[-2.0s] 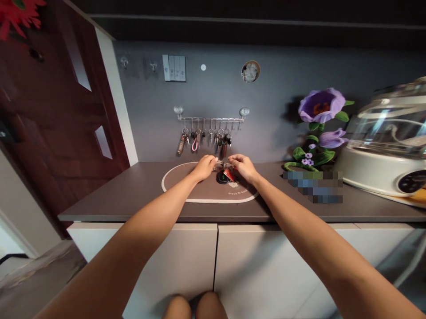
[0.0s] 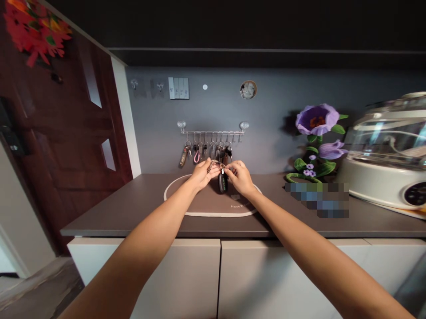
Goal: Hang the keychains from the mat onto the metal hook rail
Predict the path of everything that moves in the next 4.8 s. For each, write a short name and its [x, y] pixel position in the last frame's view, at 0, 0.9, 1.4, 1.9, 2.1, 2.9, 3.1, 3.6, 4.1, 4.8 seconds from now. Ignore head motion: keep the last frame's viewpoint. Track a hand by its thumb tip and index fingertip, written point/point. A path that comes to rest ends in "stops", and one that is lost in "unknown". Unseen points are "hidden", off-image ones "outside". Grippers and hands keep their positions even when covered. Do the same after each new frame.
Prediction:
black car key fob keychain: [222, 180] [229, 178] [232, 177] [235, 172] [236, 162] [236, 153] [236, 153] stops
left hand: [211, 158]/[216, 161] [217, 165]/[218, 172] [215, 163]/[215, 171] [209, 161]/[211, 165] [211, 163]/[213, 168] [214, 166]/[215, 170] [214, 166]/[215, 170] [213, 166]/[215, 170] [215, 168]/[216, 171] [221, 177]/[223, 177]
right hand: [226, 169]/[225, 169] [235, 165]/[232, 167] [236, 161]/[232, 160] [238, 154]/[234, 151] [240, 144]/[238, 142] [240, 137]/[239, 135] [241, 138]/[239, 137] [240, 140]/[238, 139] [242, 145]/[240, 142] [239, 172]/[238, 172]

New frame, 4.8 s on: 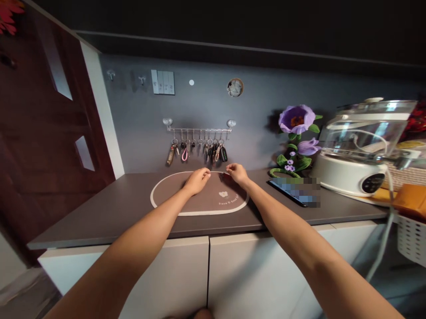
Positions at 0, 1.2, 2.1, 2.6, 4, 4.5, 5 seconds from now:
key with red tag: hidden [219, 176] [210, 176] [209, 172] [232, 142] [232, 145] hidden
left hand: [209, 175]/[211, 174] [208, 176]/[210, 176] [206, 169]/[208, 171] [208, 166]/[208, 168] [207, 171]/[206, 177] [205, 172]/[206, 173] [200, 173]/[189, 146]
right hand: [227, 169]/[225, 168] [219, 171]/[220, 175] [211, 172]/[211, 171] [212, 169]/[211, 169] [231, 139]/[231, 139] [231, 145]/[231, 145] [216, 163]/[227, 145]

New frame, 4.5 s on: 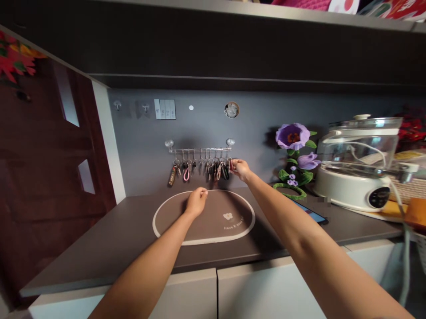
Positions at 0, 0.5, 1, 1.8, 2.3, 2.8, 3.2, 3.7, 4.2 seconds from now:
black car key fob keychain: [226, 172] [226, 172] [226, 172] [226, 172] [220, 169] [217, 165] [221, 156] [217, 146] hidden
pink loop keychain: [186, 174] [186, 174] [186, 174] [186, 174] [200, 171] [200, 165] [200, 158] [200, 155] [190, 196]
bronze keychain with silver key: [172, 175] [172, 175] [172, 175] [172, 175] [190, 170] [192, 161] [192, 156] [190, 150] [182, 187]
brown strap keychain with keys: [215, 172] [215, 172] [215, 172] [215, 172] [215, 170] [211, 168] [213, 161] [210, 152] hidden
left hand: [207, 192]/[208, 193] [202, 196]/[190, 169] [191, 223]/[175, 187] [184, 164]/[181, 163] [185, 157]/[195, 161] [183, 155]/[196, 154] [189, 150]/[193, 150] [182, 143]/[192, 141] [178, 173]/[186, 177]
right hand: [231, 163]/[231, 163] [218, 185]/[227, 165] [215, 214]/[228, 181] [229, 156]/[225, 161] [226, 158]/[220, 159] [226, 156]/[218, 154] [229, 154]/[228, 152] [225, 142]/[223, 141] unknown

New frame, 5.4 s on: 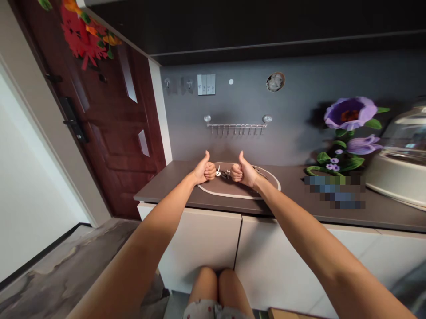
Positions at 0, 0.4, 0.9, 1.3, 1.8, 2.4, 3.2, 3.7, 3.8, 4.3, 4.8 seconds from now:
small black-headed key: hidden hidden hidden hidden hidden [202, 166] [209, 161] [210, 159] [211, 158] [213, 137] [211, 136]
left hand: [207, 151]/[205, 169] [202, 157]/[202, 175] [213, 148]/[213, 153] [208, 157]/[209, 158] [204, 165]/[206, 167] [204, 161]/[204, 164] [210, 156]/[209, 158] [208, 155]/[209, 157] [206, 154]/[207, 157] [204, 155]/[203, 161] [204, 155]/[203, 160]
right hand: [242, 152]/[242, 172] [248, 158]/[246, 176] [225, 144]/[223, 152] [214, 156]/[212, 155] [214, 165]/[211, 165] [213, 165]/[211, 166] [212, 158]/[211, 159] [213, 156]/[213, 159] [214, 155]/[213, 157] [216, 134]/[216, 136] [214, 133]/[213, 134]

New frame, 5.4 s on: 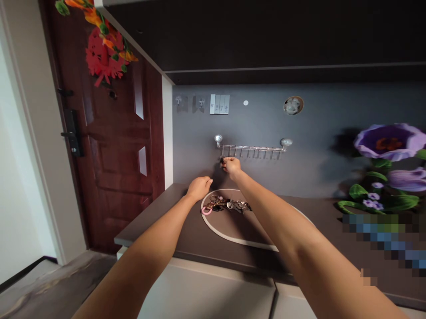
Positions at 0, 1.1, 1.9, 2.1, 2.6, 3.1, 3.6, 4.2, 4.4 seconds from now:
pink loop keychain: [207, 210] [207, 210] [208, 206] [209, 203] [210, 196] [213, 196] [213, 196] [220, 186] [224, 180]
left hand: [212, 180]/[210, 186] [214, 193]/[215, 193] [213, 191]/[213, 193] [213, 187]/[213, 190] [211, 178]/[213, 180] [215, 177]/[215, 178] [219, 179]/[219, 179] [216, 176]/[216, 178] [215, 179]/[217, 182]
right hand: [224, 160]/[223, 160] [224, 192]/[220, 189] [223, 195]/[219, 195] [223, 194]/[219, 194] [223, 192]/[219, 191] [223, 183]/[221, 182] [223, 184]/[221, 185] [229, 176]/[227, 178] [234, 170]/[232, 172]

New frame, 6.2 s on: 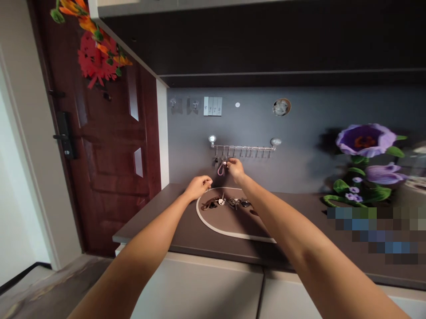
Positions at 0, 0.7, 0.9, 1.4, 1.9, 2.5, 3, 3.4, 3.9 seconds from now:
bronze keychain with silver key: [209, 205] [209, 205] [209, 205] [209, 204] [212, 196] [209, 189] stops
left hand: [211, 182]/[213, 185] [215, 192]/[216, 190] [217, 195]/[217, 195] [215, 197]/[215, 199] [211, 187]/[212, 190] [209, 176]/[211, 179] stops
right hand: [227, 163]/[228, 159] [226, 187]/[223, 183] [226, 192]/[221, 190] [227, 191]/[221, 190] [226, 190]/[220, 189] [223, 188]/[218, 183] [218, 186]/[217, 183] [219, 184]/[218, 184] [220, 183]/[218, 183]

